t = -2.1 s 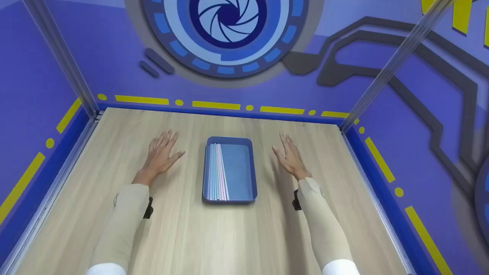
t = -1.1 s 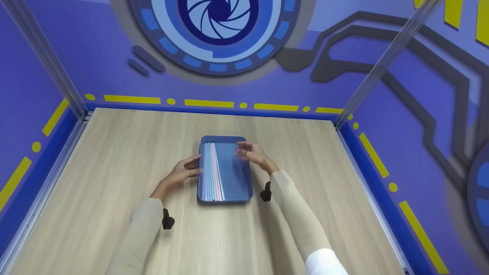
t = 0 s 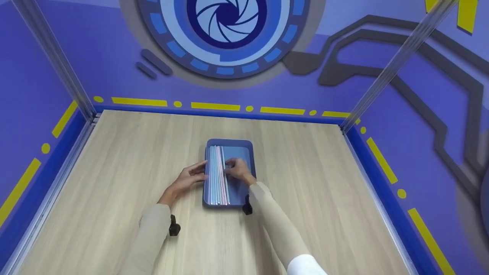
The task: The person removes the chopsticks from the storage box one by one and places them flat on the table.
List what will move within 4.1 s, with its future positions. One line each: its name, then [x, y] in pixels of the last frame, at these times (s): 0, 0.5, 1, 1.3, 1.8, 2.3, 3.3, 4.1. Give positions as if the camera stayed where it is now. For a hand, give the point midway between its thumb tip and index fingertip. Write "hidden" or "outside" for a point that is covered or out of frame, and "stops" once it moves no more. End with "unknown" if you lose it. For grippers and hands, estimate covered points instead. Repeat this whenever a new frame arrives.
pale green chopstick: [225, 175] [229, 174] [229, 173] [227, 171] [232, 167] [242, 165] [264, 169] [259, 176]
right hand: [228, 170] [231, 169] [228, 168] [227, 165] [231, 161] [242, 159] [265, 163] [262, 170]

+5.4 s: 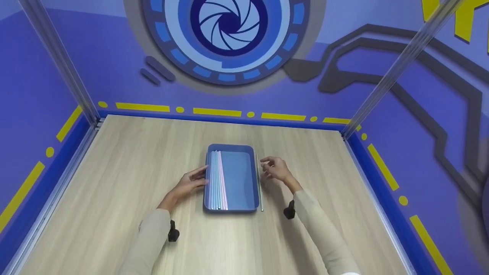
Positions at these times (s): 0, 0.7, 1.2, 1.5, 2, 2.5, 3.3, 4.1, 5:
pink chopstick: [223, 180] [223, 180] [223, 180] [224, 180] [231, 181] [235, 179] [236, 172] [255, 169] [271, 172]
right hand: [264, 166] [238, 166] [229, 174] [226, 174] [228, 176] [234, 176] [234, 167] [255, 162] [271, 165]

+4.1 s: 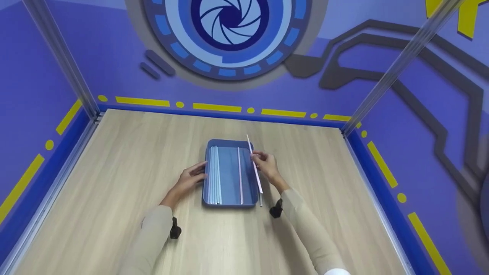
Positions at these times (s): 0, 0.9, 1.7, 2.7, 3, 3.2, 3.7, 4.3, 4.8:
pink chopstick: [254, 164] [270, 167] [266, 175] stops
right hand: [255, 157] [270, 161] [268, 170] [269, 163] [263, 158] [257, 158] [244, 165] [245, 169] [243, 171]

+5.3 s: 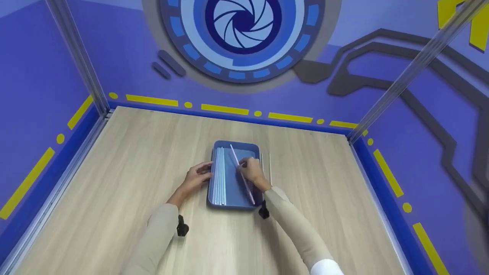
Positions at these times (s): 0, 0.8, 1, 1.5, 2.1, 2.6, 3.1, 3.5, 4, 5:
pink chopstick: [242, 174] [258, 169] [264, 167] [271, 170] [277, 173] [279, 178] [278, 181] [279, 181] [279, 183] [279, 178]
right hand: [242, 168] [258, 163] [265, 161] [272, 163] [278, 167] [281, 171] [278, 174] [279, 175] [281, 175] [245, 159]

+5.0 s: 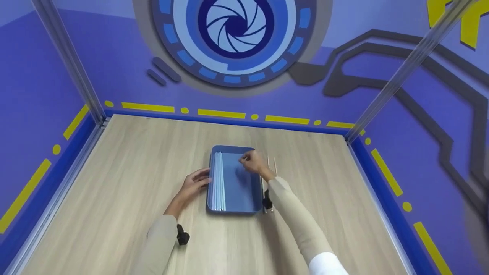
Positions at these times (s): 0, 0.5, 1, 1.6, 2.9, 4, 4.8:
pale blue chopstick: [223, 181] [223, 181] [227, 181] [236, 179] [242, 174] [263, 172] [284, 179]
right hand: [243, 163] [227, 173] [229, 175] [233, 174] [238, 167] [263, 163] [284, 172]

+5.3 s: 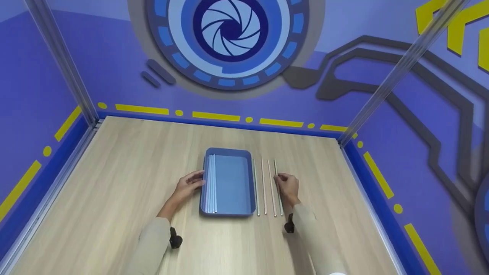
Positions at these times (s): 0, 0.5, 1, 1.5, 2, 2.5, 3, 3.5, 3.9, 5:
light blue chopstick: [215, 183] [215, 183] [215, 183] [215, 183] [215, 183] [215, 183] [215, 183] [215, 184] [220, 183] [233, 181]
right hand: [278, 178] [278, 178] [280, 175] [265, 162] [238, 166] [226, 175] [221, 177] [219, 178] [221, 178] [233, 177]

